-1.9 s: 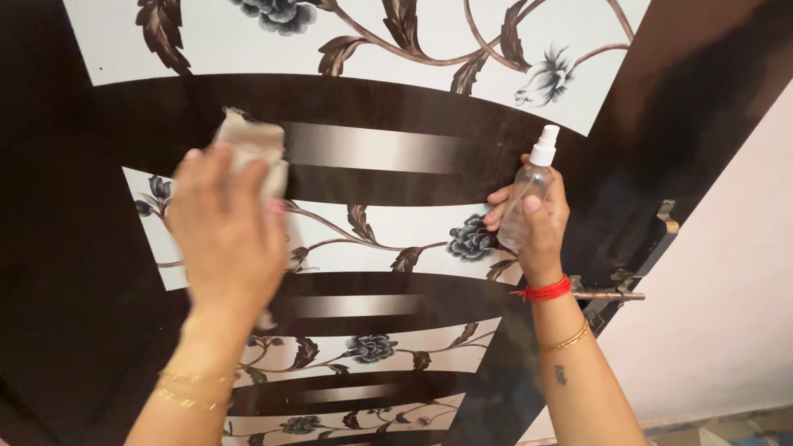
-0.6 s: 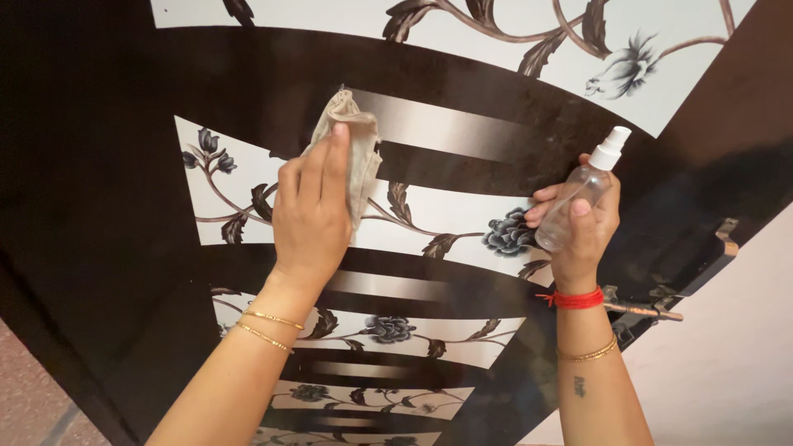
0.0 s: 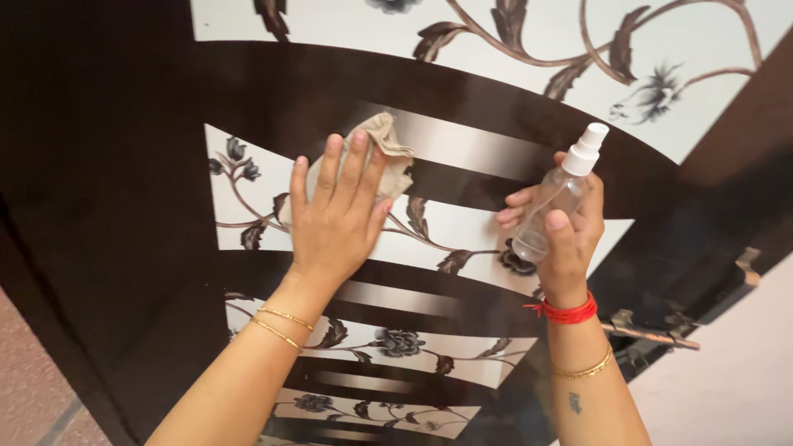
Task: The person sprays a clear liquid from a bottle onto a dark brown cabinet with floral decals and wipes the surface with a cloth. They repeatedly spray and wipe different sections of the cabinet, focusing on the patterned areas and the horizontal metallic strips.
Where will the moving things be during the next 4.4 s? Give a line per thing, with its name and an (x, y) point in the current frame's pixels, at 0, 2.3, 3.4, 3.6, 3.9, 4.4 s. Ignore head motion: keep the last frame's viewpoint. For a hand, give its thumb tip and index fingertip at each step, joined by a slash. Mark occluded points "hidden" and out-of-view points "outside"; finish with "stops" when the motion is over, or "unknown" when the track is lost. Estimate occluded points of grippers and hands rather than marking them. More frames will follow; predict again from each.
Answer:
beige cleaning cloth: (365, 161) hidden (377, 35) (287, 33) (346, 118) (357, 66)
clear spray bottle with white nozzle: (554, 198) (527, 199) (550, 115) (552, 119) (545, 127) (545, 138)
right hand: (557, 214)/(562, 160) (517, 217)/(528, 167) (549, 135)/(558, 81) (549, 140)/(556, 83) (543, 147)/(552, 86) (539, 159)/(548, 100)

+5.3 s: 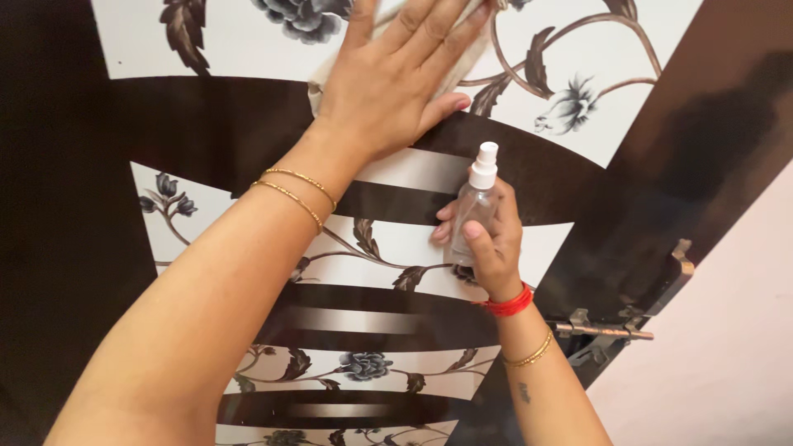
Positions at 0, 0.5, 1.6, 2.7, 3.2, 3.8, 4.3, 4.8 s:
beige cleaning cloth: (403, 59) (433, 79) (473, 115) (510, 112) (565, 100) (543, 60) (549, 74) (562, 73)
clear spray bottle with white nozzle: (475, 208) (473, 217) (470, 226) (466, 241) (474, 236) (478, 240) stops
left hand: (467, 119)/(483, 31) (481, 138)/(509, 61) (506, 161)/(559, 102) (530, 165)/(589, 113) (589, 151)/(647, 99) (612, 94)/(631, 49) (615, 108)/(649, 49) (595, 126)/(643, 68)
right hand: (470, 224)/(476, 175) (468, 227)/(473, 182) (465, 241)/(470, 197) (462, 252)/(469, 206) (469, 251)/(476, 205) (472, 253)/(477, 209) stops

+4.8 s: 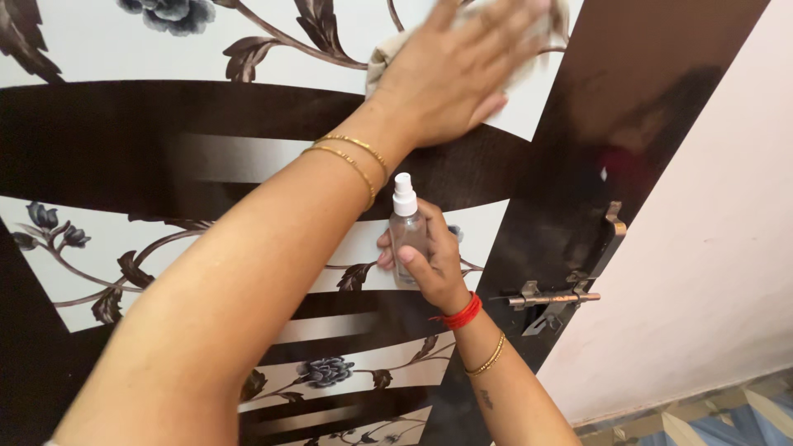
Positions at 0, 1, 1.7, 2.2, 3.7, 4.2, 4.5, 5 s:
beige cleaning cloth: (465, 47) (355, 76) (440, 65) (352, 72) (347, 125) (344, 179) (314, 255) (350, 344)
clear spray bottle with white nozzle: (408, 233) (413, 230) (417, 235) (420, 232) (393, 170) (379, 169) (397, 287) (392, 366)
left hand: (504, 99)/(540, 35) (457, 67)/outside (484, 111)/(522, 26) (435, 81)/outside (249, 165)/(264, 89) (307, 240)/(323, 199) (306, 304)/(314, 282) (339, 349)/(338, 330)
right hand: (404, 247)/(405, 200) (410, 245)/(413, 199) (414, 246)/(414, 201) (416, 248)/(417, 202) (399, 167)/(398, 127) (374, 189)/(372, 163) (409, 283)/(384, 252) (395, 382)/(394, 337)

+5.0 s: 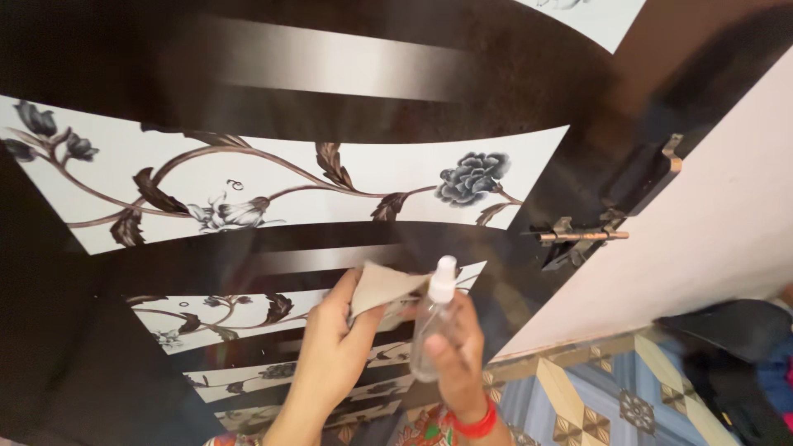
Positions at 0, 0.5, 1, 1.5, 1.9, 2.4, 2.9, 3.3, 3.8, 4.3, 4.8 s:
beige cleaning cloth: (387, 295) (401, 319) (390, 295) (401, 358) (392, 330) (366, 261) (475, 36) (421, 66) (598, 110) outside outside
clear spray bottle with white nozzle: (434, 322) (471, 288) (437, 349) (461, 337) (433, 325) (412, 305) (74, 114) (153, 140) (207, 139) (263, 167) (252, 177)
left hand: (376, 302)/(373, 278) (389, 376)/(385, 288) (381, 301)/(380, 282) (381, 334)/(394, 302) (380, 302)/(363, 266) (422, 349)/(405, 294) (164, 170)/(70, 117) (201, 181)/(96, 102) (239, 164)/(150, 55) (300, 186)/(227, 120) (288, 194)/(211, 123)
right hand: (441, 344)/(433, 288) (469, 309)/(459, 256) (442, 376)/(421, 318) (481, 346)/(439, 305) (443, 339)/(419, 293) (431, 324)/(405, 268) (477, 98)/(479, 44) (386, 128)/(391, 74) (526, 128)/(594, 80) (588, 30)/outside (501, 18)/outside

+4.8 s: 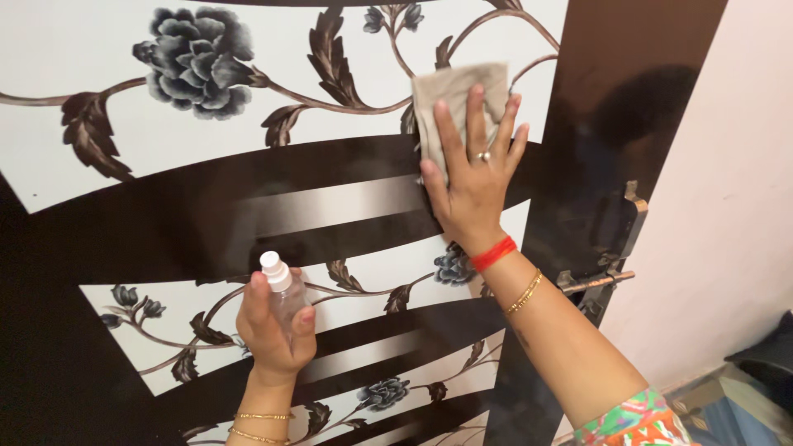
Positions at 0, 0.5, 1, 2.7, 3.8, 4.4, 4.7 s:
beige cleaning cloth: (461, 118) (466, 114) (353, 78) (166, 124) hidden (102, 63) (182, 39)
clear spray bottle with white nozzle: (285, 300) (287, 304) (150, 274) (184, 310) (193, 299) (184, 299) (209, 305)
left hand: (310, 306)/(259, 274) (310, 307)/(262, 274) (190, 285)/(97, 261) (209, 322)/(117, 296) (214, 305)/(135, 275) (209, 304)/(128, 275) (236, 318)/(203, 285)
right hand: (416, 166)/(427, 113) (411, 160)/(432, 104) (332, 156)/(320, 86) (179, 171)/(136, 107) unknown

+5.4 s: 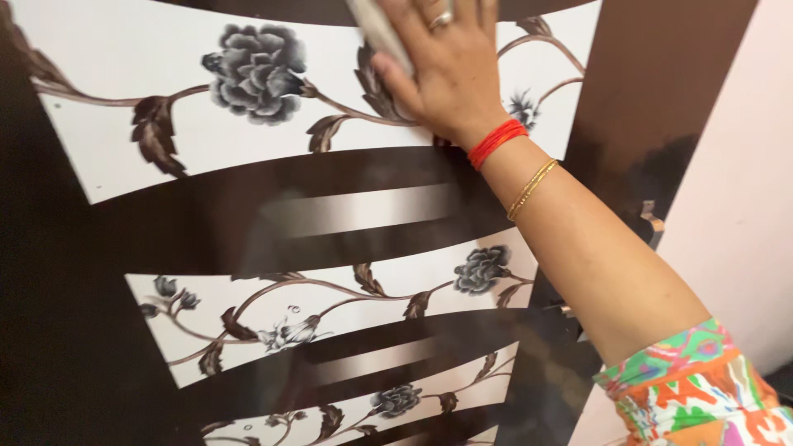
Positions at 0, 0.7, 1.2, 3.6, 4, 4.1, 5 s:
beige cleaning cloth: (396, 31) (456, 50) (394, 55) (437, 75) (367, 85) (348, 88) (484, 45)
clear spray bottle with white nozzle: hidden hidden (294, 413) (273, 99) stops
left hand: (312, 376)/(325, 356) (334, 385)/(331, 358) (338, 379)/(324, 348) (291, 138)/(244, 73) (291, 130)/(239, 63) (287, 132)/(237, 65) (290, 124)/(239, 70)
right hand: (382, 58)/outside (423, 72)/(442, 14) (388, 98)/(382, 34) (431, 85)/(446, 43) unknown

